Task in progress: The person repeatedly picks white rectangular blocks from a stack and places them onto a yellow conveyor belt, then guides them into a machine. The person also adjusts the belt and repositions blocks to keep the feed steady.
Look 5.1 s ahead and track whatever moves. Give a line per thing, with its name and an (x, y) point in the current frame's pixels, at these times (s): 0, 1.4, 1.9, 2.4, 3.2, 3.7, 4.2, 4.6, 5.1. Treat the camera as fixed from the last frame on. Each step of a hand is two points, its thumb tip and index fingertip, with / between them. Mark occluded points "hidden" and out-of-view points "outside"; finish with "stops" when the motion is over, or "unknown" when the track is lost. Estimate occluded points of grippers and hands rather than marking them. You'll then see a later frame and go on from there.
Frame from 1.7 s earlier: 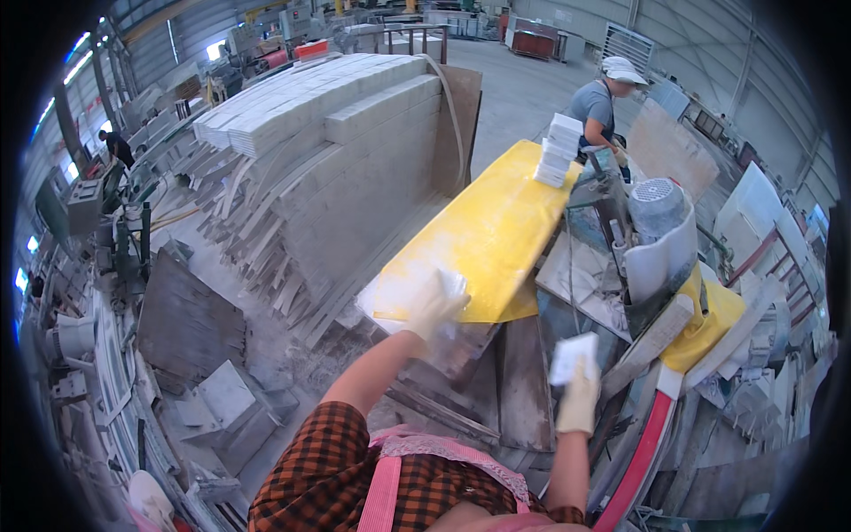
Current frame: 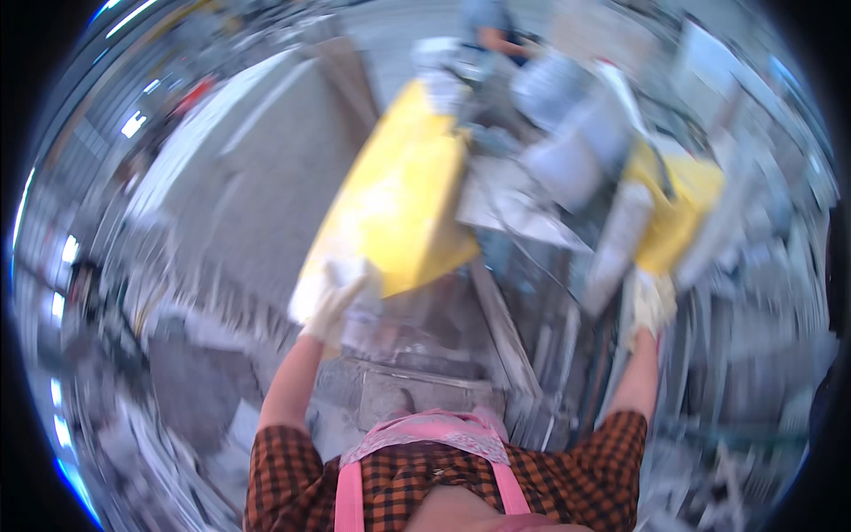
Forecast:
bundle of white marble tiles: (351, 283) (362, 268) (376, 269) (374, 266) (367, 283) (355, 290) (343, 290) (341, 287) (333, 288)
white marble tile: hidden (641, 355) (403, 265) hidden hidden hidden hidden hidden hidden
left hand: (359, 281)/(332, 264) (378, 313)/(375, 271) (381, 301)/(381, 266) (393, 281)/(348, 244) (372, 300)/(363, 260) (330, 296)/(333, 291) (328, 293)/(322, 283) (332, 294)/(317, 278) (332, 285)/(302, 269)
right hand: (640, 280)/(660, 268) (643, 348)/(640, 346) (392, 281)/(398, 272) (370, 318)/(398, 284) (400, 263)/(408, 248) (365, 268)/(364, 260) (351, 266)/(352, 262) stops

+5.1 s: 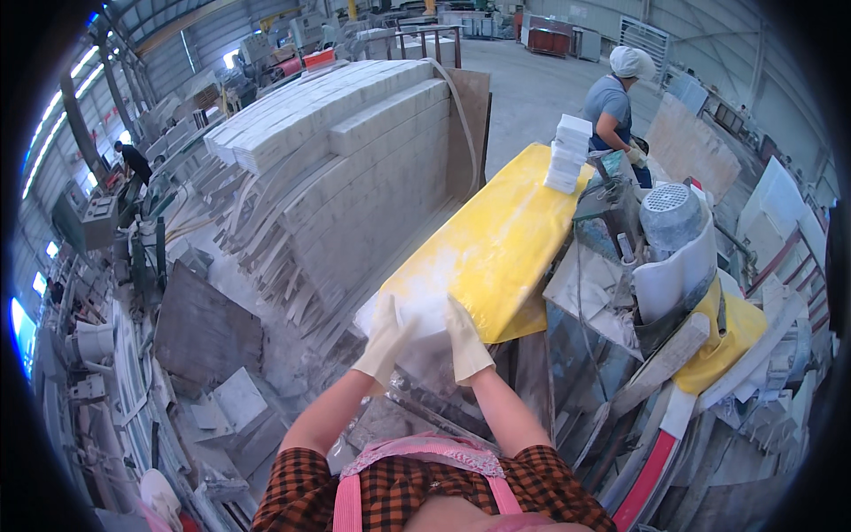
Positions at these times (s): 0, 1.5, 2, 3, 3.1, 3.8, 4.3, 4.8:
bundle of white marble tiles: (422, 317) (444, 318) (432, 308) (577, 102) (588, 109) (584, 116) (576, 114) (576, 114)
left hand: (427, 315)/(395, 285) (451, 318)/(446, 312) (433, 292)/(443, 309) (578, 87)/(584, 99) (590, 93)/(595, 102) (587, 103)/(576, 115) (561, 103)/(564, 112) (397, 245)/(403, 250)
right hand: (452, 305)/(447, 295) (479, 344)/(489, 333) (473, 342)/(486, 336) (480, 255)/(497, 247) (479, 252)/(497, 244) (478, 247)/(495, 241) (480, 249)/(497, 242) (484, 243)/(495, 240)

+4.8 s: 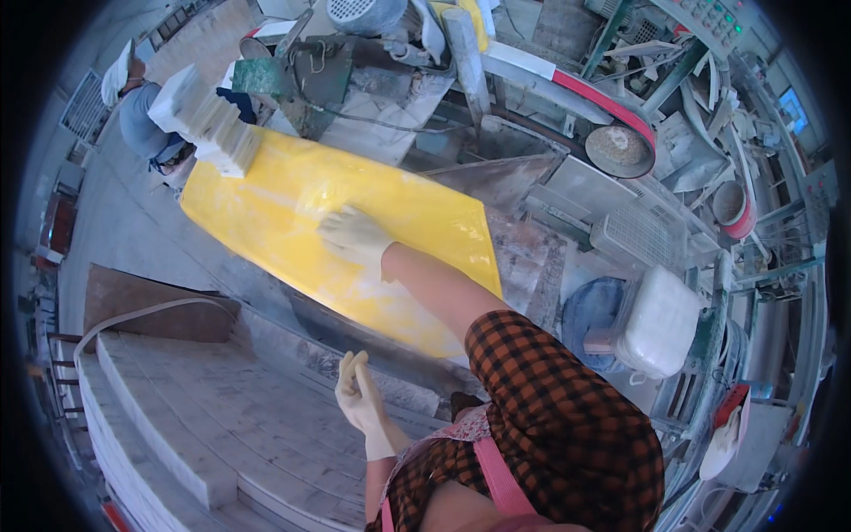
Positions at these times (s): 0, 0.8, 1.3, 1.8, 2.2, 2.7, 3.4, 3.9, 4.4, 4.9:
left hand: (359, 364)/(361, 355) (513, 252)/(497, 240) (493, 252)/(467, 239) (464, 241)/(445, 251) (453, 237)/(447, 260) (453, 236)/(448, 258) (460, 225)/(455, 247) (467, 223)/(460, 244) (465, 230)/(464, 234) (470, 230)/(466, 236)
right hand: (331, 246)/(325, 235) (624, 205)/(624, 194) (628, 196)/(628, 186) (573, 110)/(569, 95) (562, 116)/(567, 95) (572, 120)/(580, 95) (575, 127)/(582, 97) (578, 128)/(585, 98) stops

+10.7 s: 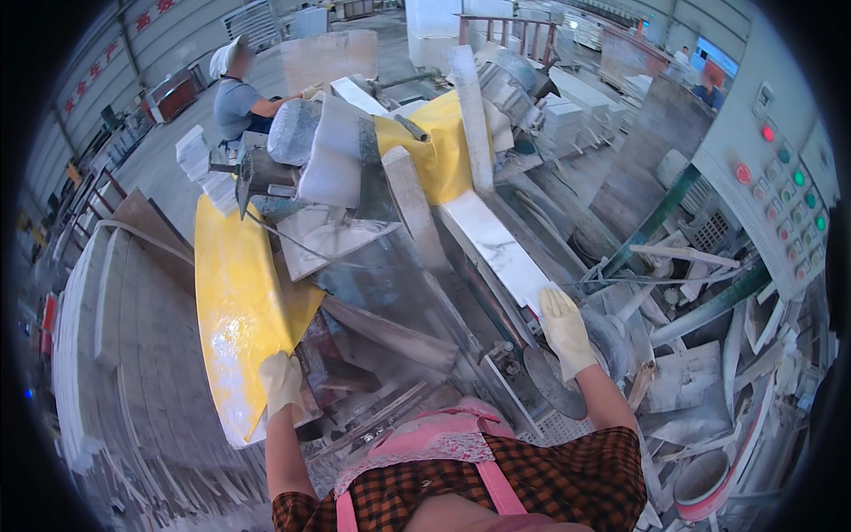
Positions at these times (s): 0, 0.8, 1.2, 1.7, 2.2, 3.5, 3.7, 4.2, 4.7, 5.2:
white marble tile: (545, 299) (472, 297) (253, 364) (238, 395) (240, 393) (239, 394) (240, 388) (234, 389) (237, 386) (242, 396)
white marble tile: hidden (495, 267) (495, 267) (495, 267) (513, 270) (481, 231) (426, 236) (238, 376) hidden hidden
left hand: (292, 356)/(285, 364) (298, 355)/(294, 363) (273, 361)/(266, 358) (249, 384)/(238, 384) (244, 387)/(237, 384) (245, 387)/(237, 385) (246, 383)/(239, 384) (237, 376)/(241, 378) (251, 383)/(236, 384) (243, 390)/(231, 387)
right hand: (545, 318)/(543, 292) (508, 277)/(514, 262) (300, 336)/(304, 328) (286, 399)/(274, 377) (519, 293)/(514, 262) (486, 242)/(488, 232) (430, 247)/(437, 247) (242, 385)/(249, 372) (351, 312)/(349, 298) (449, 229)/(461, 207)

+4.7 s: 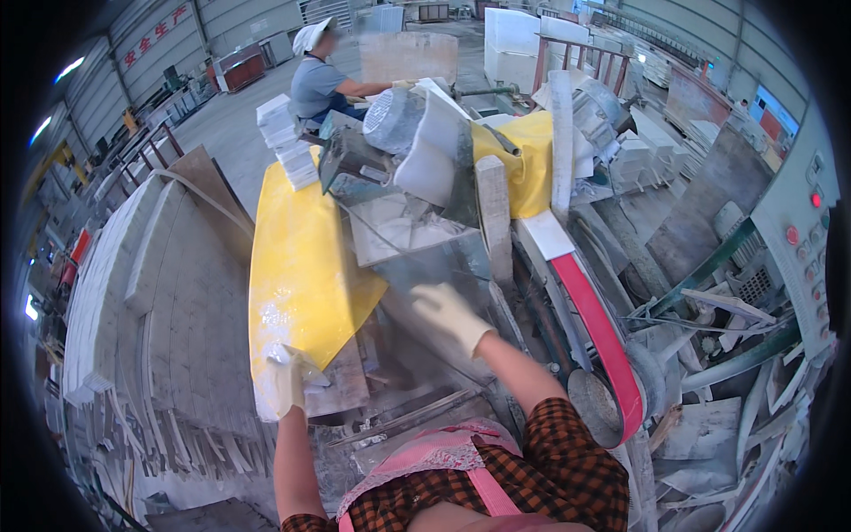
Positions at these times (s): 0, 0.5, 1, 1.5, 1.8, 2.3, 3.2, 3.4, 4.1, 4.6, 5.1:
white marble tile: (282, 359) (283, 369) (286, 367) (285, 363) (286, 362) (287, 361) (285, 361) (298, 367) (294, 375) (294, 370) (293, 365)
white marble tile: (555, 245) (551, 244) (556, 253) (577, 290) (589, 318) (595, 317) (298, 357) hidden hidden hidden hidden
white marble tile: hidden hidden (548, 232) (548, 232) (548, 232) (548, 232) (548, 232) (548, 232) (546, 246) (581, 313) (587, 310)
right hand: (419, 307)/(418, 293) (521, 244)/(535, 225) (525, 261)/(536, 234) (548, 301)/(559, 273) (583, 339)/(568, 306) (583, 320)/(581, 296) (302, 361)/(294, 347) (387, 325)/(383, 311) (531, 245)/(541, 229) (573, 319)/(575, 292) (585, 322)/(583, 298)

